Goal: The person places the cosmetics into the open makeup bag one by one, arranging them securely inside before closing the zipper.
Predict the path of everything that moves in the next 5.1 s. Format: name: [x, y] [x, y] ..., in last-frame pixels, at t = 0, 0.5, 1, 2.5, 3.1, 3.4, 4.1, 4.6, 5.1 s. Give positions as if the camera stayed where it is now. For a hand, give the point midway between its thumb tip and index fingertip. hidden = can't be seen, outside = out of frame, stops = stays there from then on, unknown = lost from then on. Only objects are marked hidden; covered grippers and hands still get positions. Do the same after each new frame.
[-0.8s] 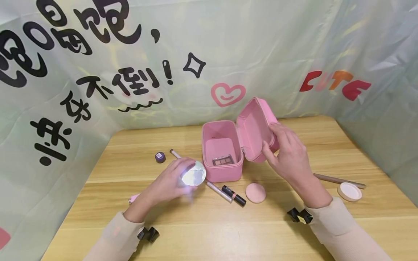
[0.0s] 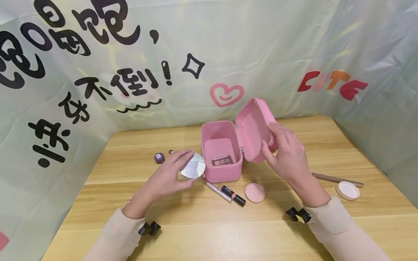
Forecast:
round silver compact mirror: [193, 165] [204, 157] [215, 148] [219, 146] [220, 149] stops
left hand: [197, 167] [208, 156] [219, 147] [228, 145] [225, 148] [229, 144] [223, 140] [211, 142] [201, 147]

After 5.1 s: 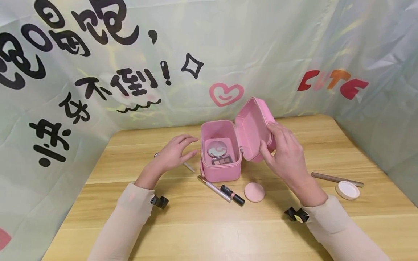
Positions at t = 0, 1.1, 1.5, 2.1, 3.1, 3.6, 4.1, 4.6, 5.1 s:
slim white makeup pencil: [188, 167] [188, 167] [185, 164] [185, 171] [187, 169] [188, 167] [192, 165] [196, 163] [204, 158]
left hand: [200, 146] [188, 160] [187, 164] [188, 169] [189, 169] [189, 168] [192, 165] [194, 164] [203, 157]

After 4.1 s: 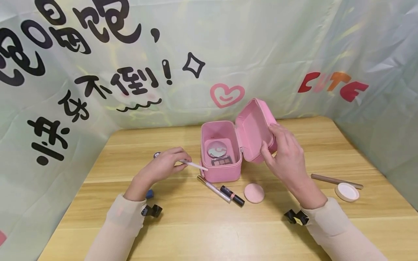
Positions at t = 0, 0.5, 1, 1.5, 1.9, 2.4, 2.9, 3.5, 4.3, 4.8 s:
slim white makeup pencil: [193, 165] [197, 163] [205, 158] [217, 155] [223, 153] [226, 153] [229, 153] [232, 153] stops
left hand: [192, 165] [194, 164] [203, 157] [214, 151] [221, 149] [226, 150] [230, 151] [232, 150] [217, 149] [202, 152]

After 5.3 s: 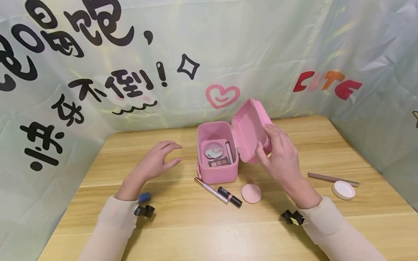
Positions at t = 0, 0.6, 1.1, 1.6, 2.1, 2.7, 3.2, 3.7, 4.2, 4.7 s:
small dark purple jar: [155, 159] [155, 159] [155, 159] [156, 160] [156, 163] [156, 163] [155, 163] [156, 161] [162, 159] [174, 159]
left hand: [184, 155] [167, 155] [160, 158] [160, 161] [160, 163] [160, 164] [159, 162] [161, 162] [167, 160] [180, 161]

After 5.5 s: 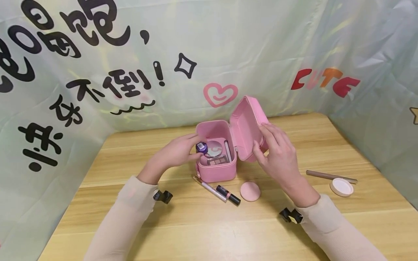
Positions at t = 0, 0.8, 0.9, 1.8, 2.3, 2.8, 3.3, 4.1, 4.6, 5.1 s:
small dark purple jar: [201, 148] [210, 156] [211, 157] hidden hidden hidden hidden hidden hidden hidden
left hand: [208, 149] [216, 158] [214, 159] [215, 155] [203, 154] [190, 162] [182, 168] [167, 179] [162, 187] [156, 195]

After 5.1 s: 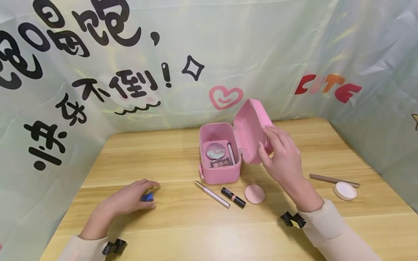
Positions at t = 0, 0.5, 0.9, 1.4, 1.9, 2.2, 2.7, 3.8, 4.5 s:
blue and pink gradient lipstick tube: [147, 198] [148, 197] [149, 197] [148, 196] [147, 194] [146, 194] [148, 184] [176, 161] [197, 149]
left hand: [161, 196] [159, 198] [158, 199] [154, 200] [152, 197] [150, 196] [152, 185] [181, 163] [200, 150]

